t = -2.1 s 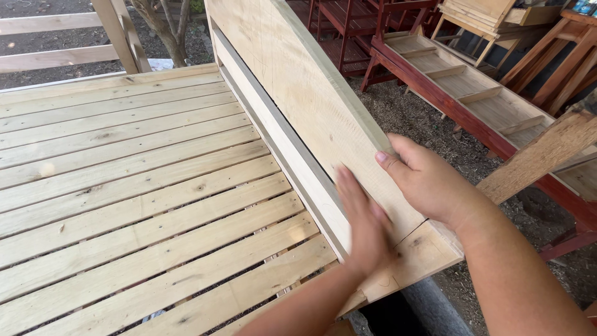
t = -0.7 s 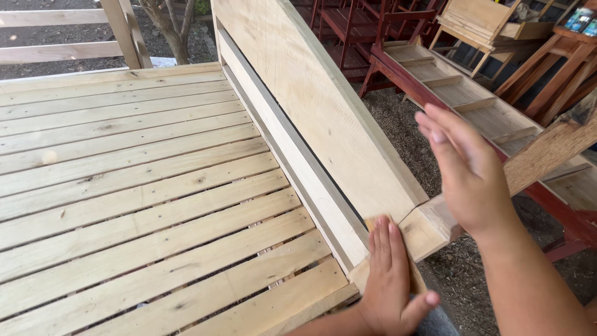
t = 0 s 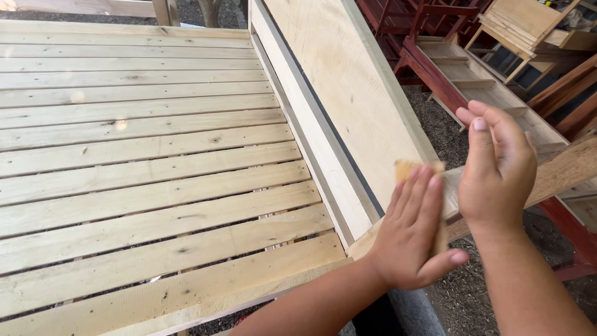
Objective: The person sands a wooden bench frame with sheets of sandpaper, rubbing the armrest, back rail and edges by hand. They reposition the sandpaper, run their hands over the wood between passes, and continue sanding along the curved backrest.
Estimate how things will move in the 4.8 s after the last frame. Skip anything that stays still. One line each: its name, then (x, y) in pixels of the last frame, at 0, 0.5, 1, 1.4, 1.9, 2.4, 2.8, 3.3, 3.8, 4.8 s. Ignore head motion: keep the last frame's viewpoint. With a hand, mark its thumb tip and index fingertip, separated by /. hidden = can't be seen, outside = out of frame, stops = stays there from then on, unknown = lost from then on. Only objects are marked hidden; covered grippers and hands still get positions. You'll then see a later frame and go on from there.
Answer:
small orange sandpaper sheet: (410, 173) (380, 216) (391, 192) (390, 176) (381, 137) (364, 118) (363, 133) (369, 154) (372, 171) (348, 39)
left hand: (448, 258)/(420, 191) (423, 267)/(396, 202) (438, 227)/(400, 164) (432, 203)/(398, 148) (418, 177)/(390, 128) (403, 147)/(378, 107) (387, 134)/(361, 102) (382, 156)/(353, 126) (384, 162)/(350, 133) (379, 68)/(391, 47)
right hand: (478, 121)/(471, 106) (473, 118)/(462, 107) (481, 116)/(460, 105) (480, 113)/(457, 103) (470, 118)/(461, 104) (468, 120)/(461, 104) (467, 121)/(462, 103) (464, 120)/(462, 102) (464, 122)/(460, 107) (418, 64)/(405, 65)

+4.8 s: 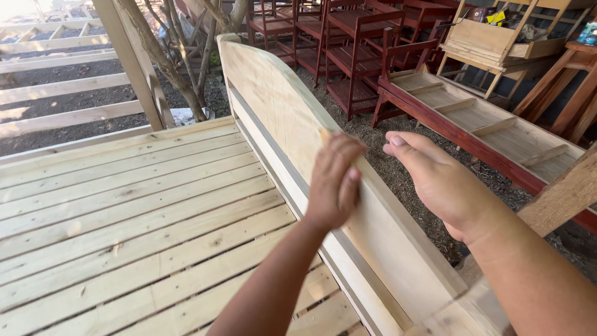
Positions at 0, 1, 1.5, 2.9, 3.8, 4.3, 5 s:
small orange sandpaper sheet: (326, 136) (316, 137) (324, 169) (324, 190) (299, 167) (351, 223) (326, 202)
left hand: (364, 160)/(371, 133) (306, 114)/(291, 95) (319, 152)/(303, 133) (316, 183)/(306, 172) (288, 149)/(307, 148) (328, 204)/(355, 204) (319, 188)/(344, 185)
right hand: (402, 143)/(388, 138) (380, 153)/(370, 170) (375, 167)/(373, 169) (399, 182)/(395, 181) (396, 183)/(392, 179) (392, 180)/(386, 178) (396, 183)/(392, 182)

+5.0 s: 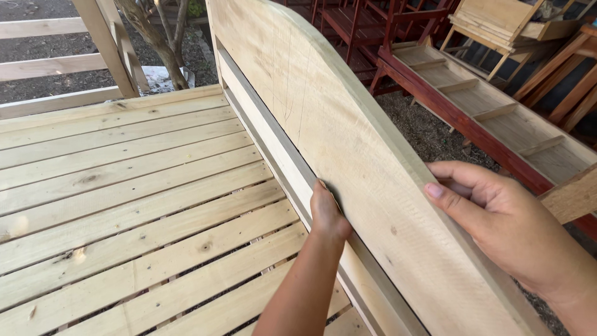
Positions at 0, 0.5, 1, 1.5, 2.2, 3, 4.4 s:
small orange sandpaper sheet: (331, 195) (337, 197) (349, 210) (301, 148) (291, 138) (318, 178) (321, 168)
left hand: (324, 180)/(352, 176) (315, 181)/(340, 186) (324, 190)/(349, 193) (283, 129)/(306, 135) (272, 112)/(297, 118) (302, 165)/(326, 171) (308, 155)/(314, 156)
right hand: (431, 191)/(420, 185) (428, 190)/(416, 180) (431, 191)/(418, 184) (423, 191)/(412, 184) (419, 193)/(407, 186) (414, 187)/(402, 184) (416, 179)/(401, 176)

